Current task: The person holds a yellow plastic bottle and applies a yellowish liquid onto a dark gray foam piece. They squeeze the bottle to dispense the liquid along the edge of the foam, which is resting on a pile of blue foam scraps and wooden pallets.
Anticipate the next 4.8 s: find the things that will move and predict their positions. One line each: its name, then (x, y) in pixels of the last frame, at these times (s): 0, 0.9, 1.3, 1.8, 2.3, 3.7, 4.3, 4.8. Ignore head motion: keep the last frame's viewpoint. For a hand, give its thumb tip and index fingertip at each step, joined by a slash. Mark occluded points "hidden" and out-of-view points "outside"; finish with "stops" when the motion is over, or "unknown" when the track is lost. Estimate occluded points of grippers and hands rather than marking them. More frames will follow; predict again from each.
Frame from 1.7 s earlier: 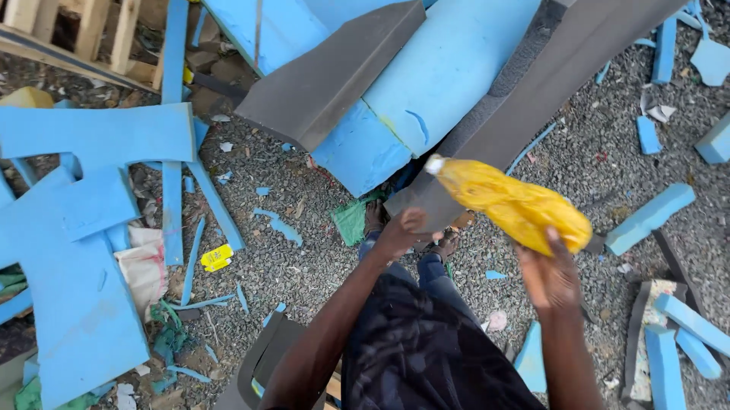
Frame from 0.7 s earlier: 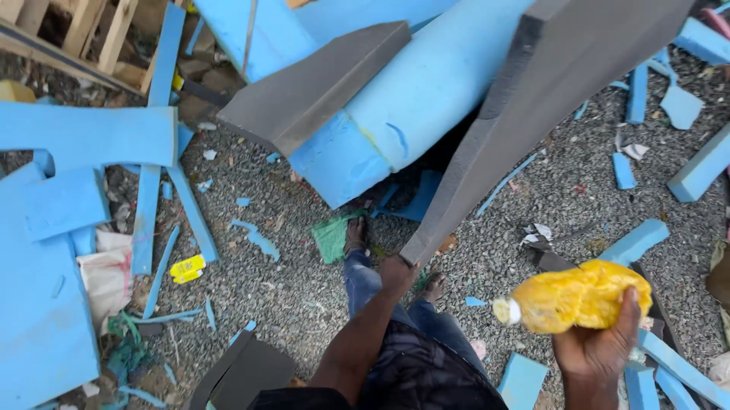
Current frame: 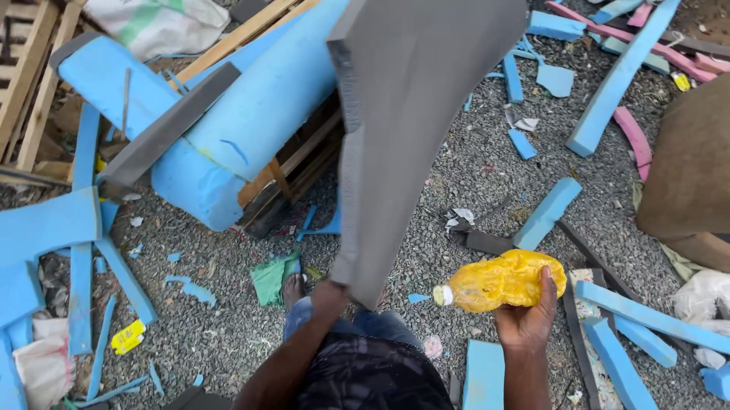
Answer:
yellow plastic bottle: (502, 282) (502, 239) (489, 231) (405, 109) outside outside outside outside
large dark gray foam sheet: (405, 114) (468, 105) (417, 43) (312, 9) outside (283, 15) (283, 10) outside
left hand: (347, 288)/(339, 289) (331, 276)/(341, 264) (246, 193)/(237, 203) (195, 137)/(163, 150) (184, 133)/(167, 143) (185, 131)/(171, 121) stops
right hand: (545, 270)/(539, 258) (542, 226)/(529, 214) (529, 218)/(516, 206) (434, 101)/(431, 97) outside (108, 33)/outside (124, 29)/outside (156, 2)/outside

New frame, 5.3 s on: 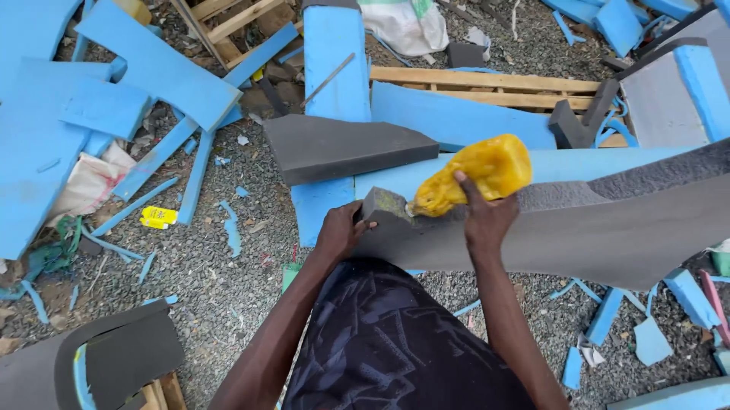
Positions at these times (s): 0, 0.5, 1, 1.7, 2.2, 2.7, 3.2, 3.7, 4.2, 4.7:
yellow plastic bottle: (473, 177) (491, 175) (477, 171) (426, 153) (441, 156) (446, 176) (464, 167) (465, 144) (422, 152) (412, 150)
right hand: (449, 174)/(485, 160) (481, 165)/(520, 159) (467, 160)/(499, 152) (401, 155)/(423, 137) (416, 160)/(441, 146) (430, 189)/(455, 171) (440, 172)/(463, 158) (437, 155)/(462, 138) (410, 169)/(425, 144) (402, 167)/(412, 141)

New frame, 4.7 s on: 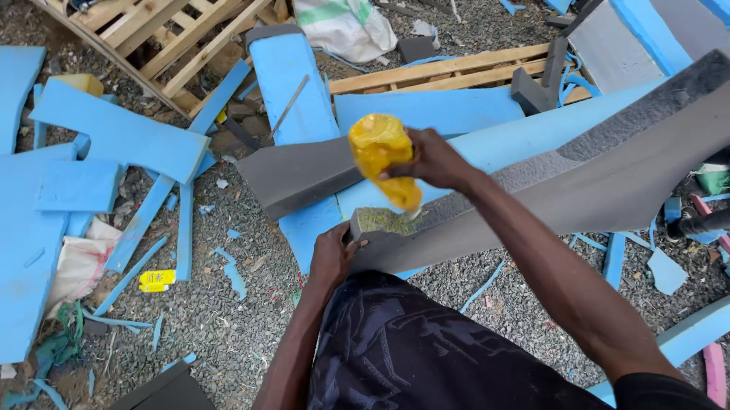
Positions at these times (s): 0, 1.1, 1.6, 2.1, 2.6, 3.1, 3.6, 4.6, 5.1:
yellow plastic bottle: (384, 159) (421, 159) (422, 165) (429, 164) (512, 115) (626, 87) (608, 129) (534, 149) (575, 170)
large dark gray foam sheet: (553, 188) (582, 185) (583, 184) (587, 181) (580, 192) (580, 192) (565, 197) (588, 190) (566, 194)
right hand: (379, 178)/(383, 151) (435, 172)/(423, 140) (433, 186)/(427, 158) (440, 176)/(430, 145) (510, 142)/(525, 110) (601, 104)/(633, 81) (595, 127)/(614, 124) (523, 150)/(533, 146) (564, 168)/(581, 164)

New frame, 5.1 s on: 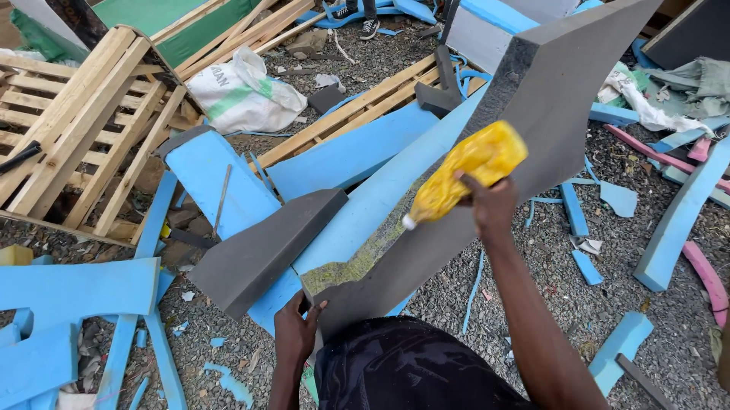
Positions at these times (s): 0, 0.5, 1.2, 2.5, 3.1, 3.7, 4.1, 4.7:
yellow plastic bottle: (468, 171) (504, 107) (487, 133) (539, 122) (587, 61) (488, 96) (535, 38) (575, 27)
large dark gray foam sheet: (479, 188) (482, 188) (478, 189) (486, 193) (501, 177) (483, 187) (497, 176) (495, 178)
right hand: (456, 174)/(471, 164) (492, 109)/(510, 101) (477, 131)/(487, 123) (527, 123)/(550, 116) (559, 72)/(594, 56) (474, 105)/(496, 91) (520, 55)/(554, 30) (547, 42)/(584, 26)

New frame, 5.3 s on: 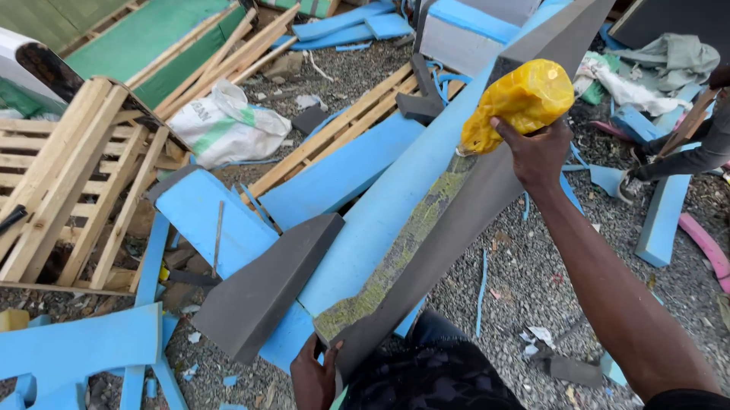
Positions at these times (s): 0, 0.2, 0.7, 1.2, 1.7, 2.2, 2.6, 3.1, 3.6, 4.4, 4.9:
yellow plastic bottle: (516, 106) (503, 125) (499, 150) (583, 121) (644, 12) outside (585, 44) (570, 105) (564, 97) (505, 117) (535, 129)
large dark gray foam sheet: (479, 194) (482, 198) (491, 186) (508, 170) (514, 167) (514, 163) (510, 165) (502, 166) (499, 167) (490, 175) (501, 171)
left hand: (332, 343)/(313, 334) (338, 339)/(314, 329) (359, 371)/(330, 359) (360, 353)/(329, 351) (391, 316)/(327, 340) (386, 316)/(332, 342) (383, 315)/(330, 338) (380, 314)/(325, 340) stops
right hand: (495, 118)/(527, 97) (485, 138)/(503, 122) (481, 158)/(497, 144) (599, 120)/(584, 112) (628, 8)/outside (553, 12)/outside (555, 62)/(583, 35) (554, 107)/(587, 89) (544, 102)/(577, 82) (491, 127)/(508, 107) (526, 133)/(551, 118)

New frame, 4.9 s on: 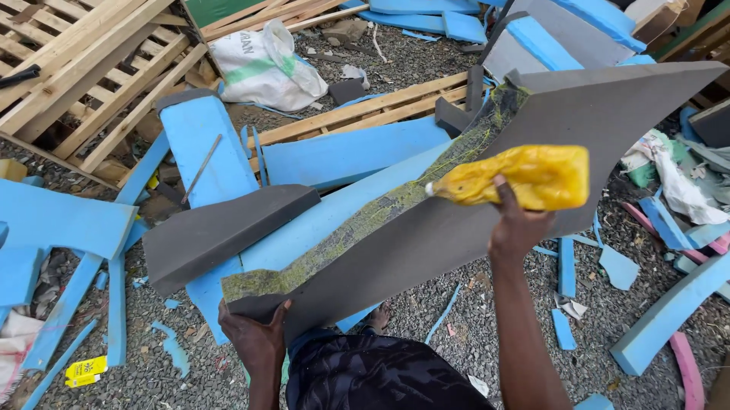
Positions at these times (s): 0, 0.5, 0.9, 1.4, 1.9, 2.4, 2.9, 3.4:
yellow plastic bottle: (513, 179) (627, 123) (585, 114) (501, 130) (429, 229) (393, 314) outside outside
large dark gray foam sheet: (473, 211) (483, 204) (478, 203) (457, 211) (443, 198) (452, 207) (482, 233) (468, 244)
left hand: (286, 303)/(223, 301) (286, 302)/(223, 305) (288, 302)/(225, 302) (291, 301)/(227, 301) (273, 312)/(220, 297) (265, 332)/(237, 295) (275, 351)/(253, 331) (276, 358)/(260, 379)
right hand: (500, 179)/(537, 174) (604, 119)/(657, 125) (554, 110)/(594, 105) (479, 135)/(509, 123) (415, 227)/(442, 218) (388, 313)/(416, 302) outside/(467, 403) outside

